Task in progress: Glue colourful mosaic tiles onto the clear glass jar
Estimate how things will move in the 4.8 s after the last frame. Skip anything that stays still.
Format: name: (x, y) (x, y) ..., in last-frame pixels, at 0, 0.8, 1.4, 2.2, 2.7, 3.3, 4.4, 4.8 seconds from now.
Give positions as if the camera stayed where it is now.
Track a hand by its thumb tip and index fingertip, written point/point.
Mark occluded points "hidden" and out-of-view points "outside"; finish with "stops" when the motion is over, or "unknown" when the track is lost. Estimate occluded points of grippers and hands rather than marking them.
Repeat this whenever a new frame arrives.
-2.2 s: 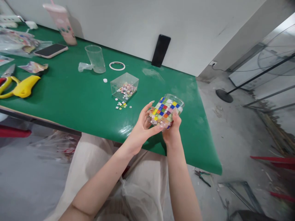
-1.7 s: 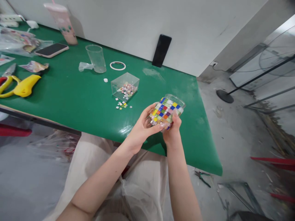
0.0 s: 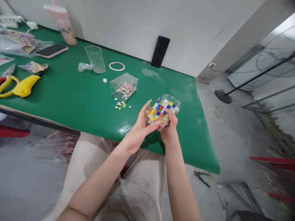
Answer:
glass jar with colourful mosaic tiles: (164, 112) (163, 112) (164, 111) (164, 112) (163, 112) (152, 111) (152, 110) (151, 113)
left hand: (159, 122)/(150, 102) (154, 118)/(149, 102) (154, 118)/(151, 103) (142, 113)/(145, 103) (115, 115)/(125, 115) (119, 116)/(113, 113) (122, 110)/(115, 111) (117, 107)/(110, 113)
right hand: (171, 109)/(160, 106) (171, 109)/(160, 107) (172, 109)/(160, 107) (172, 110)/(158, 106) (174, 111)/(155, 106) (141, 119)/(159, 102) (141, 116)/(157, 105) (146, 117)/(171, 102)

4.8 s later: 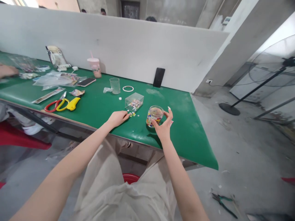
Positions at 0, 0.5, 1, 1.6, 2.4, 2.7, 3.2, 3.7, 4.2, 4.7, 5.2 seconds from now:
tiny pale mosaic tile: hidden (130, 119) (135, 121) (136, 121) (132, 118) (134, 119) (133, 119) (132, 118) (132, 120) (131, 119) (130, 116)
left hand: (131, 115)/(125, 120) (130, 118)/(125, 125) (137, 121)/(132, 128) (137, 121)/(133, 128) (132, 117)/(132, 126) (134, 119)/(132, 128) (134, 118)/(132, 127) (133, 118)/(134, 126) (133, 120)/(132, 126) (131, 118)/(131, 125) (131, 116)/(130, 124)
right hand: (151, 120)/(169, 109) (138, 133)/(141, 121) (135, 127)/(132, 124) (136, 126)/(133, 122) (133, 127)/(131, 119) (135, 126)/(131, 123) (135, 125)/(131, 122) (134, 123)/(130, 119) (132, 123)/(131, 122) (130, 127)/(131, 120) (132, 125)/(128, 116)

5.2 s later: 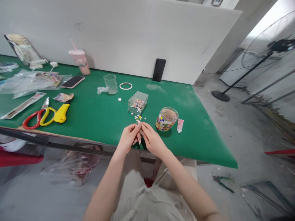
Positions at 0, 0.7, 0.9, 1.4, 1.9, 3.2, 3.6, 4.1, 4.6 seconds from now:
small pink glue tube: (180, 125) (180, 125) (180, 125) (180, 125) (182, 122) (156, 129) (147, 132) (146, 133) (145, 134)
right hand: (143, 133)/(136, 123) (146, 135)/(145, 122) (175, 135)/(169, 132) (172, 126)/(181, 134) (175, 122)/(184, 129) (145, 130)/(145, 132) (141, 134)/(139, 127) (140, 135)/(138, 126) (138, 138)/(137, 125)

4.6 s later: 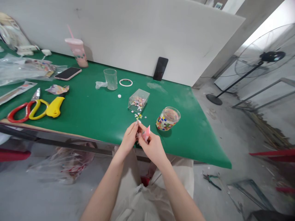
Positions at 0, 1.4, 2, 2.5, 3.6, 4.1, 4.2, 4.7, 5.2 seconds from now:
glass jar with colourful mosaic tiles: (168, 118) (168, 118) (168, 118) (168, 118) (168, 118) (168, 118) (168, 119) (170, 123) (171, 128)
small pink glue tube: (146, 133) (154, 126) (153, 127) (149, 128) (187, 138) (186, 131) stops
tiny pale mosaic tile: (138, 122) (138, 123) (138, 123) (137, 124) (138, 122) (139, 122) (138, 123) (141, 126) (151, 128)
left hand: (141, 122)/(140, 129) (140, 123)/(140, 132) (139, 123)/(139, 131) (140, 122)/(139, 131) (140, 122)/(140, 130) (142, 122)/(141, 130) (141, 122)/(141, 130) (141, 127)/(142, 135) (149, 130)/(148, 138)
right hand: (139, 137)/(138, 123) (146, 122)/(147, 118) (145, 123)/(145, 120) (145, 127)/(145, 126) (173, 134)/(183, 125) (170, 126)/(187, 108) (164, 124)/(180, 106) unknown

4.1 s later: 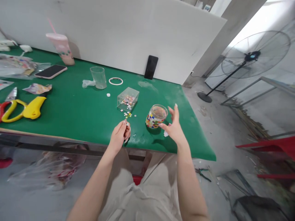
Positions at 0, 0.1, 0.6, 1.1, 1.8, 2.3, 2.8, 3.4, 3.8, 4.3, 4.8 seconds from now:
glass jar with colourful mosaic tiles: (156, 117) (156, 117) (156, 121) (157, 126) (155, 127) (154, 128) (156, 131) (157, 133) (160, 136) (161, 137) (162, 138)
tiny pale mosaic tile: (126, 121) (126, 122) (128, 125) (138, 127) (138, 127) (139, 129) (142, 130) (143, 130) (146, 135) hidden hidden
left hand: (129, 121)/(129, 129) (128, 121)/(128, 129) (127, 126)/(130, 134) (136, 129)/(135, 137) (136, 130)/(134, 137) (138, 131)/(136, 138) (140, 133)/(137, 140) (141, 133)/(136, 141) (146, 135)/(137, 144) (151, 141)/(137, 146) (152, 143)/(137, 149)
right hand: (158, 124)/(175, 106) (152, 122)/(168, 104) unknown

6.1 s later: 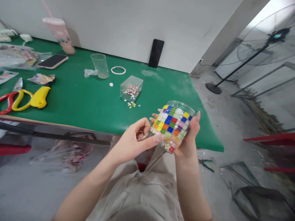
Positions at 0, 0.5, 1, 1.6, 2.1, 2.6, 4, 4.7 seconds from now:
glass jar with colourful mosaic tiles: (172, 126) (172, 127) (172, 129) (170, 133) (168, 133) (169, 134) hidden (171, 121)
left hand: (162, 135)/(143, 136) (164, 138)/(143, 136) (145, 132)/(135, 136) (169, 169)/(147, 114) (172, 162)/(152, 113) (173, 161)/(156, 114) (156, 132)/(147, 146) (152, 129)/(150, 143)
right hand: (196, 113)/(165, 111) (195, 114)/(164, 114) (200, 115)/(162, 112) (197, 121)/(161, 114) (196, 122)/(159, 116) (196, 124)/(164, 118) unknown

